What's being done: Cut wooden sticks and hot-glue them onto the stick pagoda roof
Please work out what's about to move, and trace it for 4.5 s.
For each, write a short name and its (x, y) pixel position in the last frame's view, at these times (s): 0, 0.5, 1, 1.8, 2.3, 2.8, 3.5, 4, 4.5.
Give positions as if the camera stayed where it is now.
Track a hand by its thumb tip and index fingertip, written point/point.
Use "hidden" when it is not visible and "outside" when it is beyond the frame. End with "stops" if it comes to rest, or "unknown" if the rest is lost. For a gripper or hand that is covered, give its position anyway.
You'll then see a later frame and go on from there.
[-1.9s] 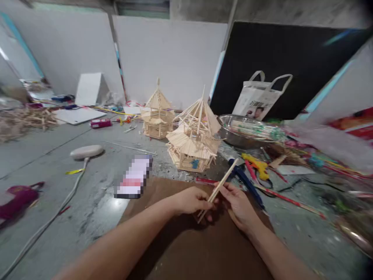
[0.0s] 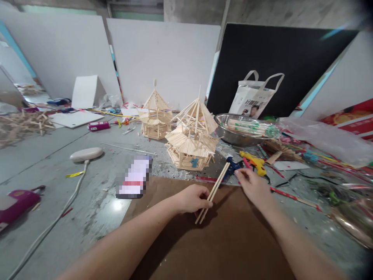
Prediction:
blue-handled cutter: (234, 167) (236, 168) (266, 160) (254, 167) (247, 168) (244, 173) (235, 181) (232, 177) (232, 177)
wooden stick: (212, 193) (208, 189) (207, 182) (210, 161) (215, 158) (193, 146) (192, 131) (196, 128) (198, 125)
wooden stick: (214, 194) (211, 190) (205, 188) (211, 198) stops
left hand: (213, 206)/(211, 204) (208, 201)/(207, 199) (203, 194)/(207, 195) (206, 175)/(209, 180) (206, 174)/(210, 175) (192, 162)/(193, 160) (192, 144)/(193, 143) (198, 141)/(201, 140) (201, 140)/(198, 134)
right hand: (234, 173)/(234, 174) (243, 175)/(244, 179) (266, 160)/(272, 169) (252, 182)/(241, 173) (247, 185)/(242, 168) (240, 183)/(240, 174) (234, 182)/(240, 196) stops

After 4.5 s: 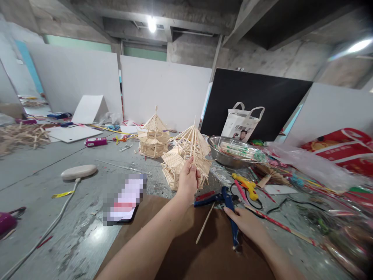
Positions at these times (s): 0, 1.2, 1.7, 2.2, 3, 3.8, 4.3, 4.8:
right hand: (224, 207)/(232, 221) (195, 128)/(194, 125) (192, 129)/(191, 126) (192, 131)/(191, 126) (193, 135)/(192, 126) (190, 133)/(192, 126) stops

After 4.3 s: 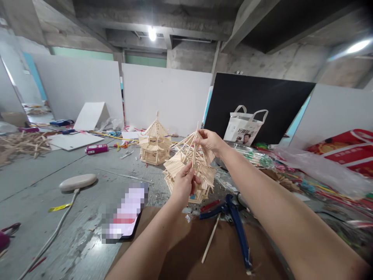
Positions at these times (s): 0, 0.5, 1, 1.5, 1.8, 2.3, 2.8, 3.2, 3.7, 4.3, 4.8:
wooden stick: (194, 156) (194, 158) (193, 167) (201, 159) (204, 171) (213, 168) (200, 160) (193, 156) stops
left hand: (196, 167)/(195, 161) (195, 167)/(194, 161) (195, 168)/(197, 164) (200, 170)/(201, 173) (209, 175)/(211, 182) (204, 162)/(208, 161) unknown
right hand: (193, 141)/(194, 132) (192, 141)/(194, 133) (192, 141)/(195, 132) (206, 129)/(209, 119) (214, 175)/(201, 171) (212, 165)/(209, 164) (202, 141)/(203, 137) (195, 141)/(196, 132) stops

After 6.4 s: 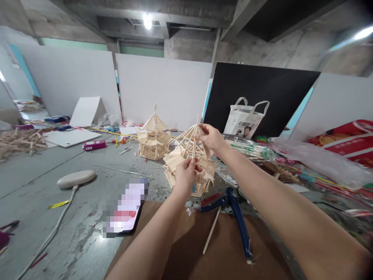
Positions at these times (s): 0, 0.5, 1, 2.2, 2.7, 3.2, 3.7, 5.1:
blue-handled cutter: (231, 204) (231, 204) (236, 212) (260, 215) (263, 217) (246, 216) (223, 224) (221, 229)
wooden stick: (194, 151) (194, 151) (209, 156) (221, 214) (214, 206) (210, 198) (220, 207) (223, 211)
left hand: (195, 158)/(199, 162) (196, 158)/(198, 163) (211, 168)/(214, 172) (218, 228)/(219, 235) (212, 222)/(211, 232) (204, 213)/(205, 221) (210, 223)/(211, 231) (215, 228)/(210, 232)
right hand: (194, 135)/(196, 126) (215, 138)/(216, 133) (233, 217)/(242, 221) (249, 231)/(243, 217) (255, 234)/(244, 221) (243, 225)/(238, 200) (235, 242)/(220, 208) (230, 245)/(219, 225)

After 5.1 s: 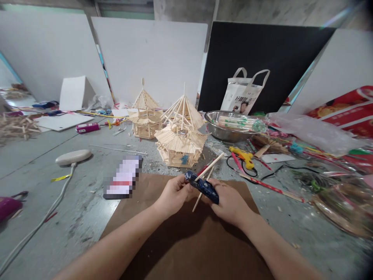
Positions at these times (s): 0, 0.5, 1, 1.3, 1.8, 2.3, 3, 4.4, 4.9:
blue-handled cutter: (203, 187) (201, 187) (195, 181) (193, 180) (219, 180) (236, 168) (241, 175) stops
wooden stick: (205, 171) (202, 171) (185, 178) (184, 180) (181, 177) (182, 177) (189, 184) (234, 252) (234, 252)
wooden stick: (202, 192) (202, 192) (202, 192) (202, 192) (202, 192) (202, 192) (204, 185) (199, 166) (200, 167)
short wooden stick piece: hidden hidden (226, 175) (226, 175) (226, 175) (226, 175) (224, 179) (194, 178) (197, 178)
left hand: (196, 184)/(193, 189) (193, 183)/(192, 189) (189, 179)/(188, 188) (187, 180)/(187, 187) (185, 178)/(186, 183) (183, 182)/(188, 179) (195, 202)/(190, 202) (198, 189)/(196, 190) (197, 191)/(194, 189)
right hand: (211, 199)/(204, 186) (210, 197)/(207, 187) (206, 193)/(204, 194) (204, 193)/(202, 195) (224, 188)/(226, 178) (232, 171)/(243, 161) (224, 180)/(227, 187) (193, 183)/(194, 184) (201, 184)/(196, 179)

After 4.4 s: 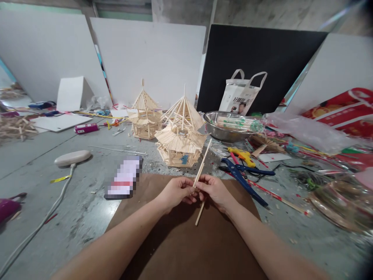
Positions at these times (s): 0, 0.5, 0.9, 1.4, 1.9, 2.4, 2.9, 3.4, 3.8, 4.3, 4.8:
wooden stick: (200, 213) (200, 213) (200, 213) (200, 213) (200, 213) (200, 213) (219, 189) (195, 172) (197, 170) (200, 170) (201, 170)
short wooden stick piece: (199, 176) (201, 176) (197, 176) (200, 180) (197, 183) (196, 182) (197, 184) hidden hidden hidden hidden
left hand: (199, 188)/(197, 189) (198, 190)/(195, 188) (196, 187)/(193, 188) (195, 192)/(196, 194) (195, 192)/(194, 198) (194, 192)/(193, 198) (194, 191)/(193, 197) (195, 190)/(193, 197) (195, 193)/(192, 201) stops
right hand: (194, 183)/(195, 183) (202, 184)/(197, 178) (204, 180)/(201, 179) (197, 183)/(197, 184) (208, 172)/(202, 176) (230, 191)/(224, 189) (224, 187)/(223, 190) (193, 185)/(189, 186) (193, 188)/(191, 192) (193, 191)/(194, 194) (192, 190)/(194, 193)

